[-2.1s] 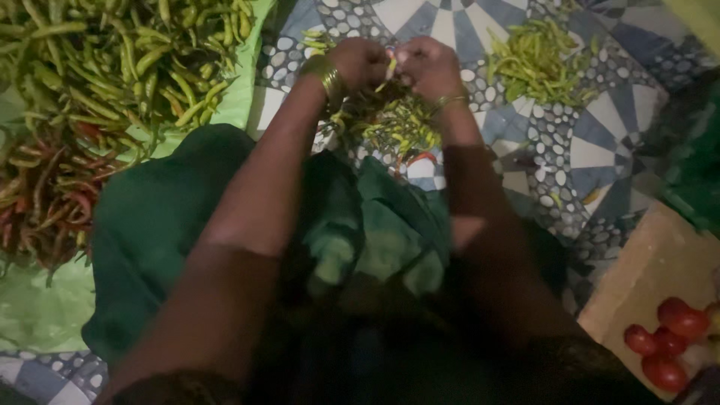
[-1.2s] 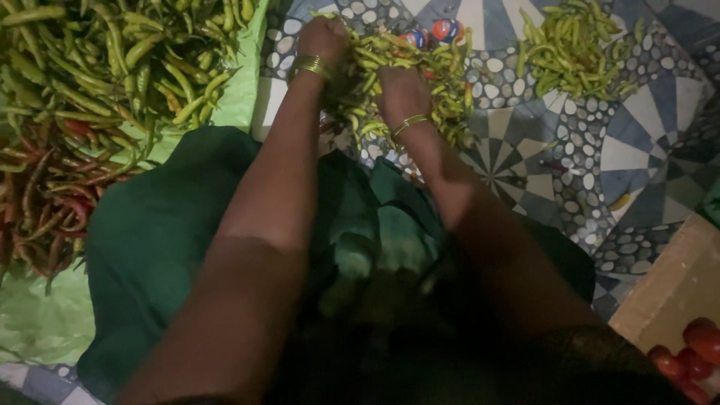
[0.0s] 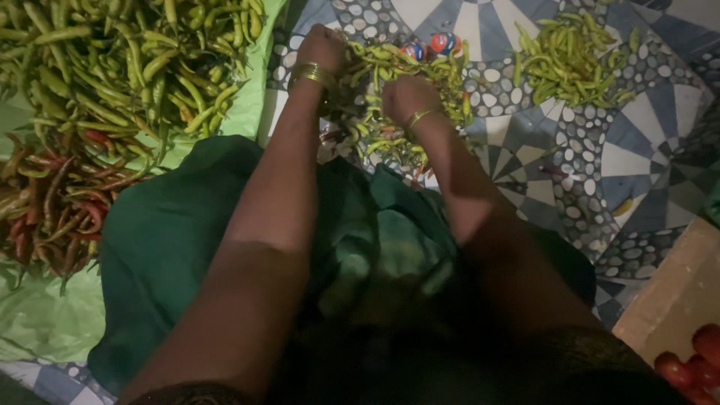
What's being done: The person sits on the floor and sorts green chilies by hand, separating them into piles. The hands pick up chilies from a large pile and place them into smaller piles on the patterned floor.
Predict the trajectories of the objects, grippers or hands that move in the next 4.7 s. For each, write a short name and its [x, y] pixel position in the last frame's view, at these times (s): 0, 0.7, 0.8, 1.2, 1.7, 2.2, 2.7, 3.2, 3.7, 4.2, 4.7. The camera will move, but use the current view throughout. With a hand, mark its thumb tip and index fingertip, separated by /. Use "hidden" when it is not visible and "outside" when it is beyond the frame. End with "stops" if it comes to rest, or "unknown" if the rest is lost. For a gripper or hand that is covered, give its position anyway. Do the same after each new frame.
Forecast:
bunch of green chilies: hidden hidden hidden [388, 61] [368, 62] [349, 62] [397, 64] [411, 57] [400, 64] [416, 48] [345, 36]
left hand: [333, 31]/[328, 35] [339, 105]/[345, 101] [347, 97]/[360, 91] [391, 72]/[394, 71] [275, 1]/[298, 16] [349, 17]/[353, 37] [385, 58]/[389, 57] [423, 73]/[415, 62] [394, 57]/[391, 72] [426, 60]/[414, 68] [357, 25]/[353, 32]
right hand: [389, 93]/[392, 100] [387, 88]/[386, 84] [389, 79]/[390, 74] [385, 86]/[381, 84] [337, 46]/[333, 24] [419, 80]/[413, 65] [407, 68]/[399, 56] [411, 96]/[412, 91] [405, 76]/[413, 83] [421, 68]/[417, 74] [415, 66]/[414, 65]

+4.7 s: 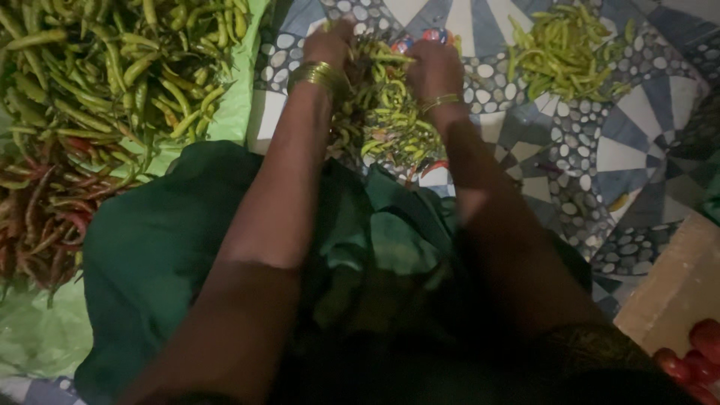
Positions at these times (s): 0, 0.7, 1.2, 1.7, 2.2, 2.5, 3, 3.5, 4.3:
bunch of green chilies: [335, 32] [350, 33] [362, 34] [374, 34] [370, 29] [349, 39] [367, 41] [364, 38] [382, 14]
left hand: [347, 20]/[343, 28] outside/[337, 14] [384, 40]/[375, 52] [397, 47]/[388, 35] [389, 37]/[389, 53] [355, 12]/[366, 31] [370, 15]/[376, 16] [385, 13]/[385, 6] [409, 17]/[403, 17]
right hand: [408, 62]/[406, 61] [373, 74]/[369, 76] [401, 47]/[396, 41] [398, 48]/[400, 40] [406, 31]/[412, 39] [399, 92]/[399, 83] [418, 37]/[414, 22] [414, 28]/[397, 38] [417, 25]/[417, 36]

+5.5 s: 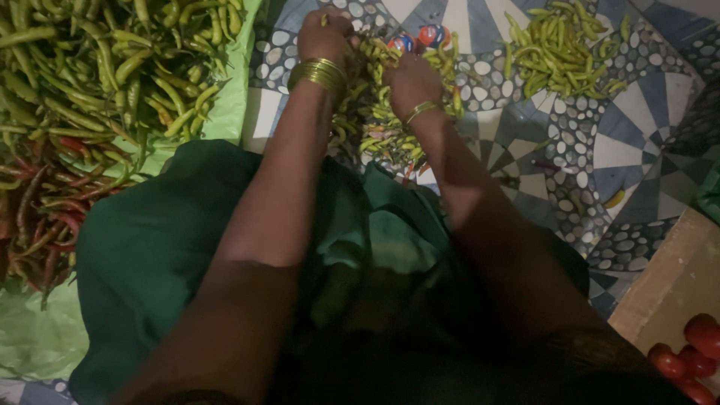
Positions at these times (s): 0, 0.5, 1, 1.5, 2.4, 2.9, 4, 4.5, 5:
bunch of green chilies: [327, 23] [375, 41] [374, 38] hidden hidden hidden hidden hidden hidden
left hand: [343, 25]/[341, 19] [398, 47]/[399, 42] [393, 43]/[390, 48] [354, 53]/[358, 41] outside outside/[304, 17] [411, 70]/[410, 79] [380, 35]/[370, 35] [391, 89]/[383, 84]
right hand: [397, 79]/[390, 77] [407, 48]/[404, 51] [401, 40]/[403, 33] [416, 81]/[413, 81] [424, 94]/[427, 93] [427, 117]/[428, 117] [418, 45]/[422, 46] [384, 112]/[385, 107] [406, 75]/[406, 79]

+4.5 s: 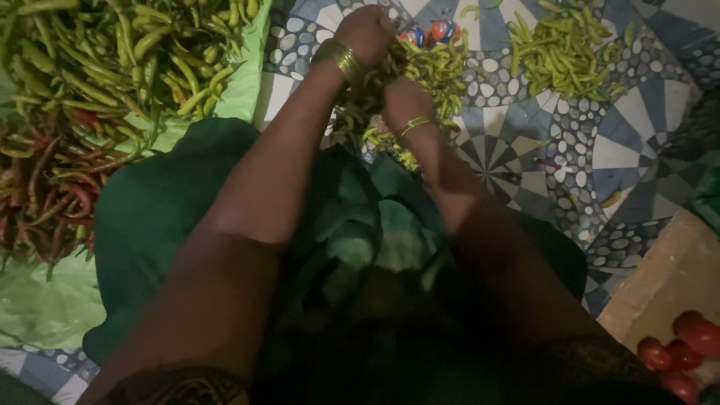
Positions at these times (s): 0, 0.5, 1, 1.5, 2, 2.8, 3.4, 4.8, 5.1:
bunch of green chilies: hidden hidden hidden [402, 68] [383, 37] [426, 36] [356, 22] [405, 51] [401, 54]
left hand: [391, 25]/[380, 25] [400, 78]/[391, 73] [402, 74]/[399, 64] [402, 74]/[403, 68] [382, 33]/[383, 34] [422, 35]/[413, 32] outside/[356, 3] [402, 58]/[403, 62] [405, 60]/[401, 64]
right hand: [391, 103]/[391, 97] [415, 64]/[415, 68] [418, 70]/[418, 71] [417, 65]/[415, 67] [406, 58]/[402, 56] [426, 54]/[418, 58] [377, 112]/[380, 93] [421, 47]/[423, 52] [418, 43]/[422, 46]

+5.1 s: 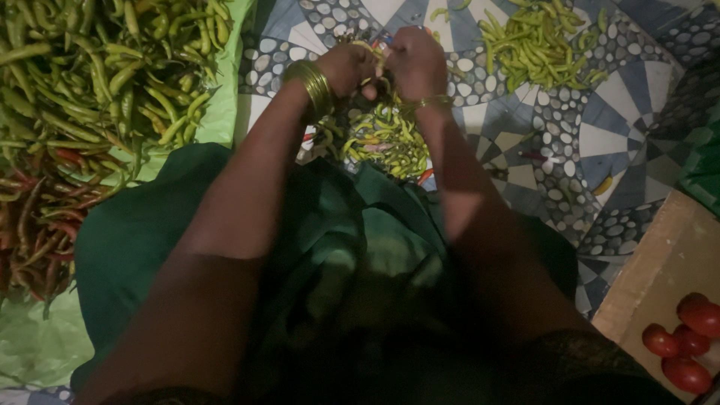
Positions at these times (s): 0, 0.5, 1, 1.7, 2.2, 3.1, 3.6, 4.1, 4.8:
bunch of green chilies: [374, 62] [352, 30] [339, 35] [349, 49] [349, 38] [363, 50] [367, 56] [346, 43] [349, 47]
left hand: [379, 68]/[376, 72] [366, 52]/[364, 45] [363, 46]/[356, 62] [365, 66]/[363, 80] [365, 53]/[368, 60] [376, 68]/[372, 69] [378, 72]/[372, 64] [361, 57]/[354, 56] [369, 58]/[352, 69]
right hand: [389, 49]/[393, 52] [371, 113]/[367, 114] [379, 49]/[384, 46] [369, 57]/[365, 60] [380, 49]/[380, 51] [374, 60]/[378, 53] [389, 59]/[388, 56] [397, 79]/[398, 80] [379, 57]/[381, 47]

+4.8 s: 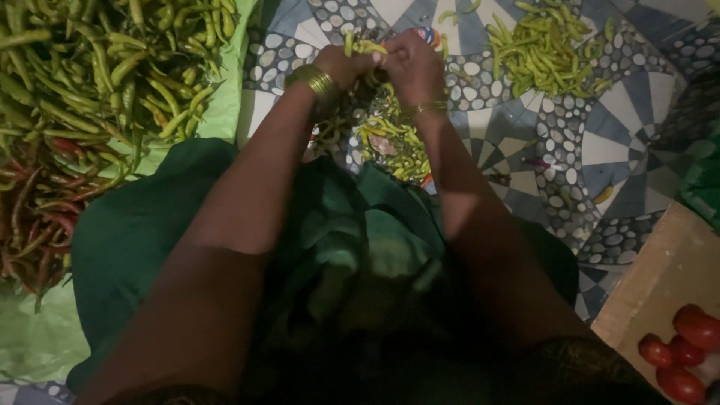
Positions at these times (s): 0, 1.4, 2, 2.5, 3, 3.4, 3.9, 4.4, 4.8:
pile of small green chilies and stems: [391, 121] [391, 121] [391, 121] [391, 121] [391, 121] [391, 121] [391, 121] [391, 121] [398, 107]
bunch of green chilies: [358, 46] [322, 27] [344, 41] [343, 39] [366, 49] [355, 21] [309, 26] [309, 23] hidden
left hand: [378, 58]/[360, 69] [349, 38]/[344, 37] [362, 55]/[360, 50] [372, 52]/[366, 54] [382, 65]/[375, 49] [369, 12]/[365, 24] [311, 3]/[324, 15] outside/[320, 13] outside
right hand: [389, 58]/[391, 48] [380, 85]/[378, 84] [394, 51]/[387, 42] [369, 64]/[371, 64] [372, 77]/[371, 79] [399, 72]/[402, 80] [408, 37]/[418, 16] outside [446, 134]/[448, 104]

